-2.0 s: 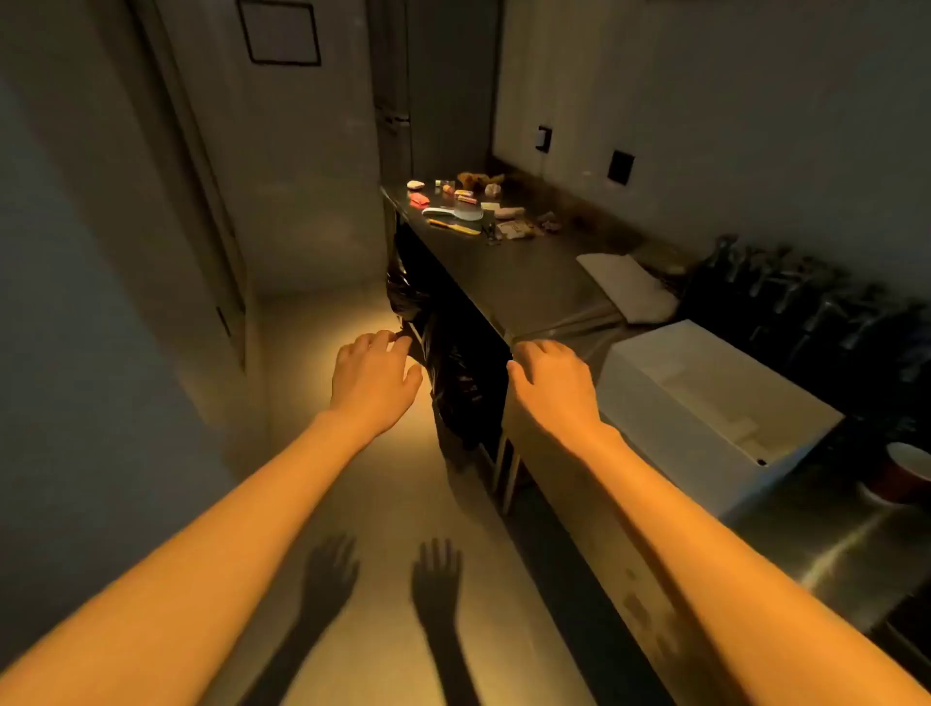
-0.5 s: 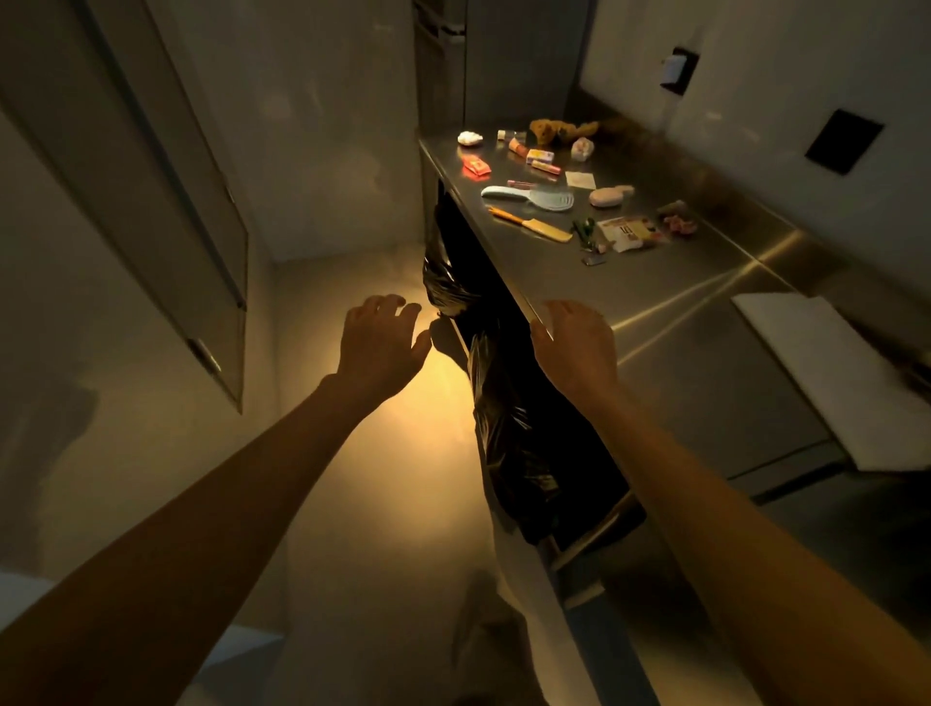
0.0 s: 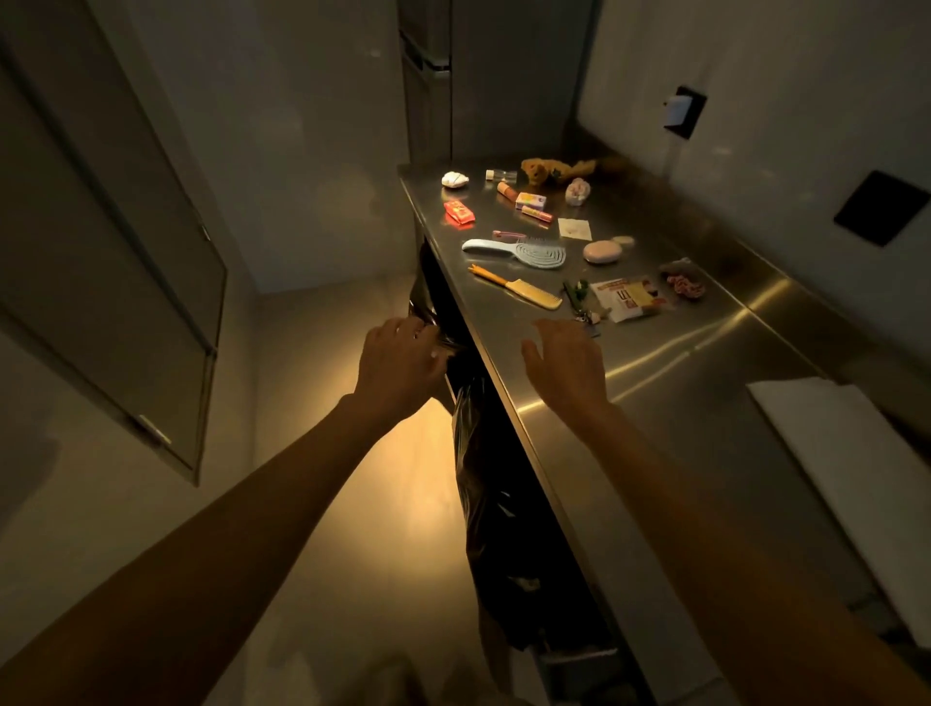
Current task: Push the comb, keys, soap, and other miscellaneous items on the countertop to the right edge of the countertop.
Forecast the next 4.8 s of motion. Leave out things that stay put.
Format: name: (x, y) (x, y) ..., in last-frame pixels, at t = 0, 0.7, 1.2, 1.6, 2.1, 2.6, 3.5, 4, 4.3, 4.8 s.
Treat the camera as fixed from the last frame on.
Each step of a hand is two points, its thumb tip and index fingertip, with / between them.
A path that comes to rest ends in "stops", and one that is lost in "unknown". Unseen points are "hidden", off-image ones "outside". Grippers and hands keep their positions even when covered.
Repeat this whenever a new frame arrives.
yellow comb with brown handle: (516, 287) (516, 287) (516, 287) (514, 286) (522, 286) (520, 292) (543, 341) (582, 397) (611, 441) (663, 523)
white and yellow snack packet: (626, 298) (626, 298) (626, 298) (626, 298) (622, 303) (621, 317) (625, 421) (647, 488) (685, 549) (750, 657)
keys with green strap and tag: (580, 304) (580, 304) (580, 304) (580, 304) (580, 304) (577, 312) (597, 349) (615, 357) stops
left hand: (443, 351)/(433, 332) (495, 276)/(495, 264) (528, 291)/(534, 277) (537, 305)/(539, 292) (551, 298)/(552, 287) (552, 302)/(552, 292) (570, 364)/(582, 353) (601, 433)/(621, 416) (634, 483)/(655, 465) (710, 578)/(716, 562)
right hand: (530, 337)/(537, 319) (543, 291)/(552, 286) (562, 305)/(570, 303) (573, 300)/(589, 291) (601, 277)/(625, 275) (594, 290)/(613, 294) (618, 388)/(644, 400) (643, 449)/(678, 464) (678, 502)/(721, 518) (750, 600)/(797, 621)

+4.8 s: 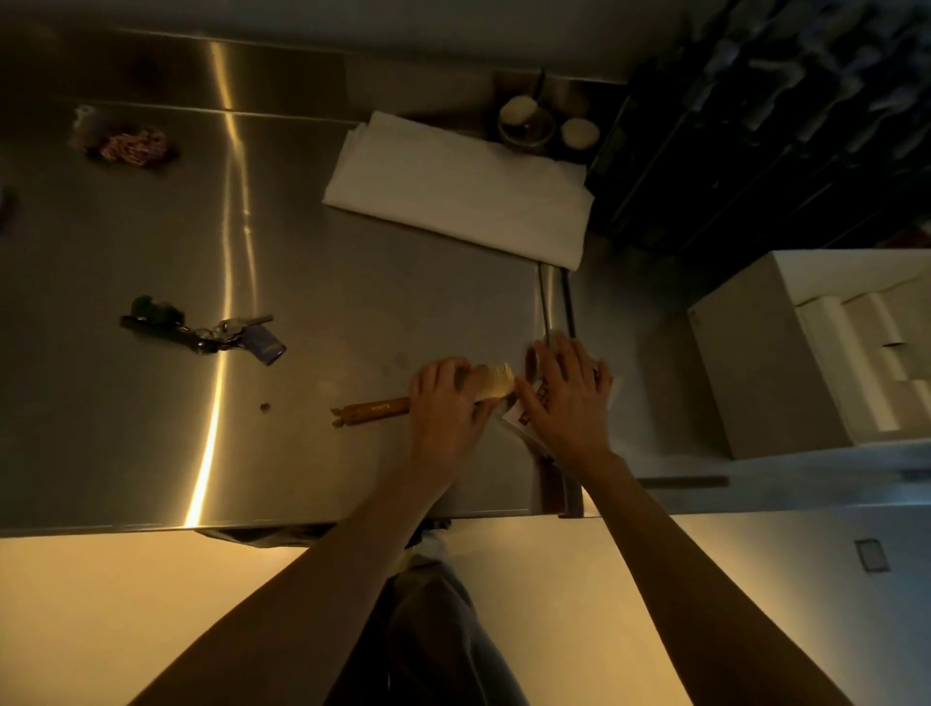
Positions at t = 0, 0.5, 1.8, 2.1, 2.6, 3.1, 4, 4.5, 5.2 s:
keys with green strap and tag: (201, 332) (201, 332) (201, 332) (211, 320) (242, 329) (292, 322) (421, 335) (418, 343) (418, 343)
pink oval soap: outside outside outside outside (88, 249) (158, 313) (337, 364) (321, 378) (321, 378)
left hand: (492, 397)/(477, 375) (426, 370)/(418, 349) (8, 220)/outside (8, 202)/outside (110, 271)/(87, 226) (183, 329)/(160, 286) (355, 380)/(340, 341) (265, 350)/(250, 328) (8, 224)/outside
right hand: (519, 376)/(538, 343) (469, 355)/(478, 324) (113, 312)/(147, 287) (115, 302)/(152, 292) (157, 317)/(172, 292) (238, 346)/(236, 327) (386, 377)/(400, 346) (290, 341)/(303, 316) (73, 195)/(99, 180)

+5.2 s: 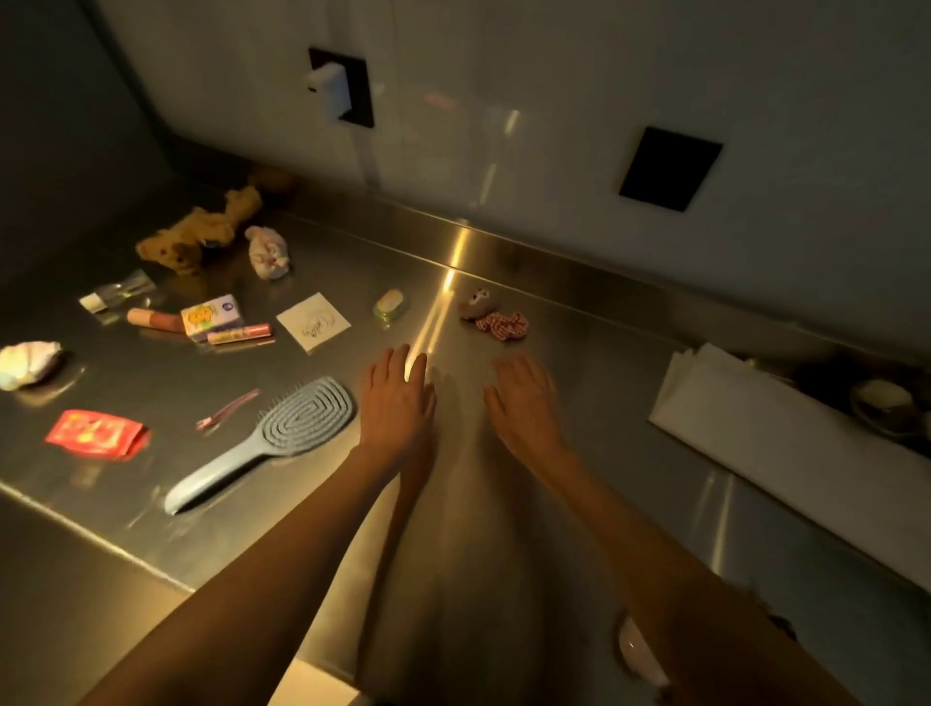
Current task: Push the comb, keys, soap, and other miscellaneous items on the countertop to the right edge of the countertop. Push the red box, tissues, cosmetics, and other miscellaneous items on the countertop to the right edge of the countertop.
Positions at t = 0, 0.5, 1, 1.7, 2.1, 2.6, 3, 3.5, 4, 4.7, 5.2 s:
red checkered scrunchie with cartoon face: (495, 317) (480, 305) (494, 323) (602, 448) (720, 526) (838, 622) (883, 678) (858, 664) stops
light blue hairbrush: (269, 438) (269, 438) (269, 438) (269, 438) (269, 438) (269, 438) (269, 438) (269, 438) (269, 438) (272, 444) (289, 443)
left hand: (431, 389)/(419, 356) (421, 309)/(406, 280) (417, 323)/(415, 307) (514, 448)/(511, 429) (626, 515)/(611, 491) (731, 571)/(720, 532) (757, 601)/(731, 563) (597, 547)/(578, 513) (350, 511)/(335, 484) (148, 422)/(136, 399) (143, 420)/(127, 399)
right hand: (491, 386)/(497, 367) (470, 326)/(477, 301) (470, 327)/(476, 317) (571, 448)/(576, 440) (685, 532)/(688, 505) (791, 607)/(797, 585) (814, 635)/(818, 610) (665, 560)/(652, 527) (423, 525)/(426, 493) (225, 423)/(240, 388) (244, 417)/(273, 395)

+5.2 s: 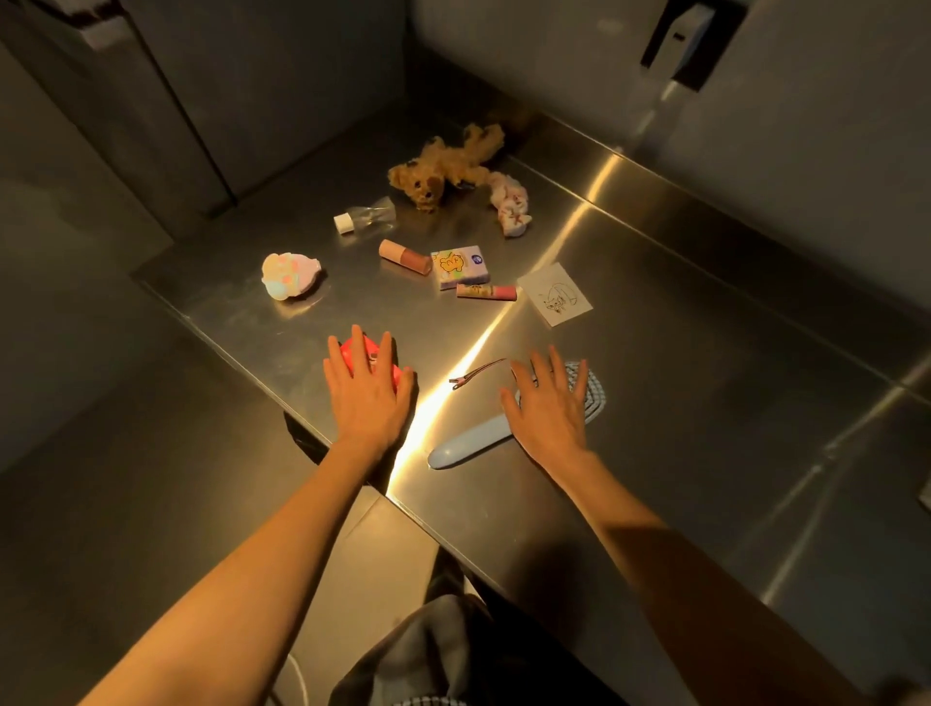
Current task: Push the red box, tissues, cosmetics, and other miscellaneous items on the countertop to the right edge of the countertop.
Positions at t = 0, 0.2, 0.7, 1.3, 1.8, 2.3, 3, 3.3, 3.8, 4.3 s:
light blue hairbrush: (521, 416) (526, 422) (586, 463) (692, 548) (768, 622) (836, 665) (903, 691) outside stops
red packet: (368, 361) (401, 356) (500, 371) (610, 409) (720, 496) (808, 580) (865, 627) (839, 624) stops
thin pink hair clip: (477, 373) (477, 373) (545, 379) (627, 386) (745, 475) (836, 557) (846, 568) (850, 573) (857, 582) (857, 582)
left hand: (407, 364)/(384, 335) (445, 364)/(425, 332) (534, 397)/(527, 365) (643, 448)/(638, 411) (750, 554)/(740, 510) (839, 642)/(821, 594) (890, 663)/(867, 611) (776, 523)/(748, 483) (555, 372)/(537, 349) (495, 293)/(476, 274)
right hand: (506, 386)/(518, 366) (513, 396)/(523, 376) (579, 431)/(587, 405) (701, 518)/(714, 505) (800, 602)/(805, 580) (861, 648)/(862, 616) outside/(928, 612) (855, 556)/(846, 529) (610, 381)/(607, 365) (538, 312)/(547, 288)

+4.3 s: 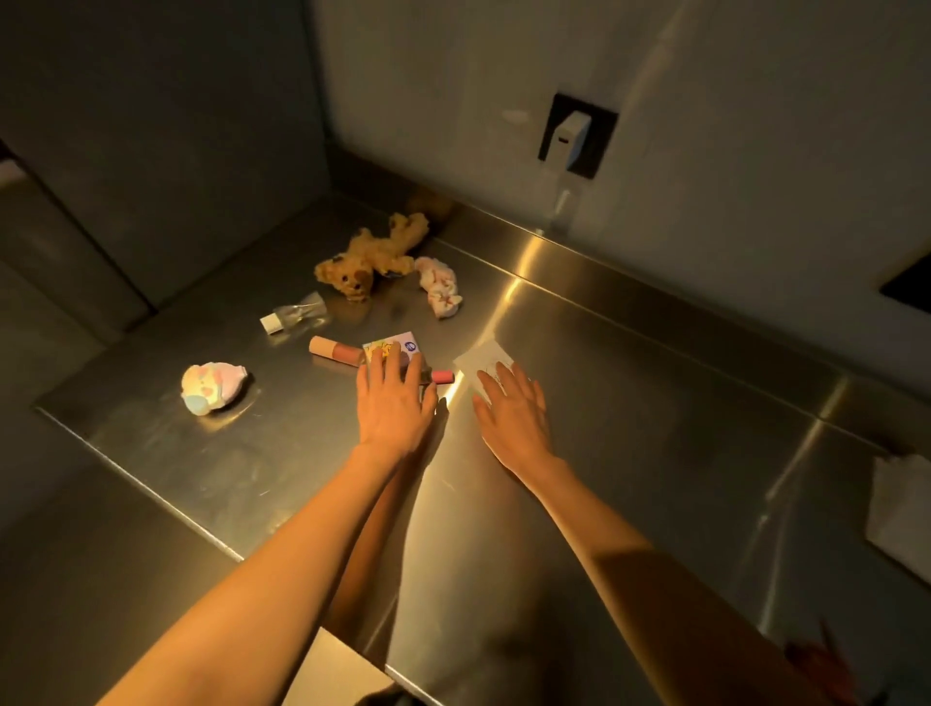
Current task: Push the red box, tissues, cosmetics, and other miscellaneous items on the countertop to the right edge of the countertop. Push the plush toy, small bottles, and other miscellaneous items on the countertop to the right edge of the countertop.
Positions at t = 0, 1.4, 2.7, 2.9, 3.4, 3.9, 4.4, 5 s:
red packet: (819, 671) (819, 671) outside outside outside outside stops
cartoon-printed tissue pack: (391, 351) (457, 410) (672, 624) (698, 651) (733, 671) (724, 672) stops
pink lip balm stick: (433, 377) (494, 435) (706, 692) outside outside outside stops
square paper note with drawing: (487, 367) (559, 449) (751, 683) outside outside outside stops
left hand: (430, 382)/(411, 362) (504, 427)/(492, 411) outside/(715, 647) outside/(744, 677) outside/(759, 676) (667, 594)/(641, 539) (518, 503)/(485, 458) (354, 322)/(342, 312)
right hand: (476, 397)/(483, 369) (536, 453)/(542, 417) outside/(743, 664) outside/(789, 674) outside/(827, 690) (748, 622)/(734, 582) (599, 497)/(589, 456) (419, 330)/(425, 306)

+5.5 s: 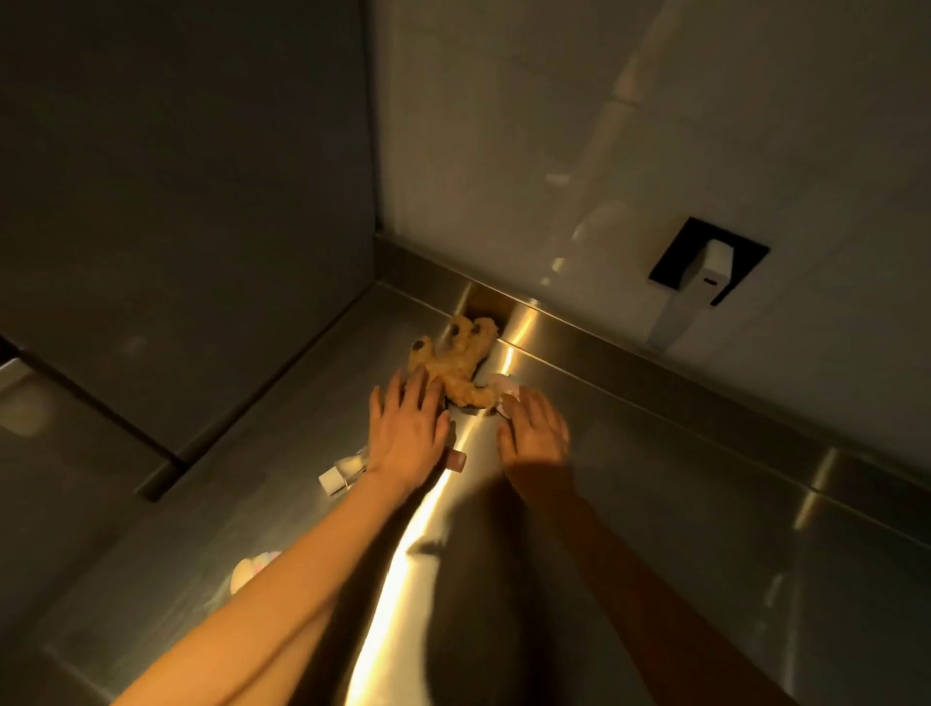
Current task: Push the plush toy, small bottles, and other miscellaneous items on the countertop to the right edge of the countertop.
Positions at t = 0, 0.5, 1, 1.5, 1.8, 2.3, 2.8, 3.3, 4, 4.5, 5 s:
brown plush bear: (451, 364) (449, 364) (469, 398) (469, 434) (450, 459) (437, 504) (514, 551) (652, 654) outside outside outside
pale pink floral scrunchie: (511, 396) (505, 395) (535, 438) (559, 490) (553, 501) (549, 516) (605, 614) outside outside outside outside
brown lip gloss with peach cap: (452, 460) (452, 460) hidden hidden hidden (415, 613) hidden hidden hidden hidden hidden
left hand: (447, 412)/(436, 390) (453, 395)/(452, 362) (474, 432)/(471, 400) (465, 473)/(465, 439) (449, 502)/(447, 463) (422, 559)/(428, 508) (494, 621)/(514, 563) outside/(649, 668) outside outside outside
right hand: (502, 424)/(504, 404) (491, 398)/(494, 381) (528, 445)/(528, 429) (555, 503)/(556, 484) (549, 515)/(549, 495) (541, 538)/(541, 516) (604, 654)/(607, 615) outside outside outside outside

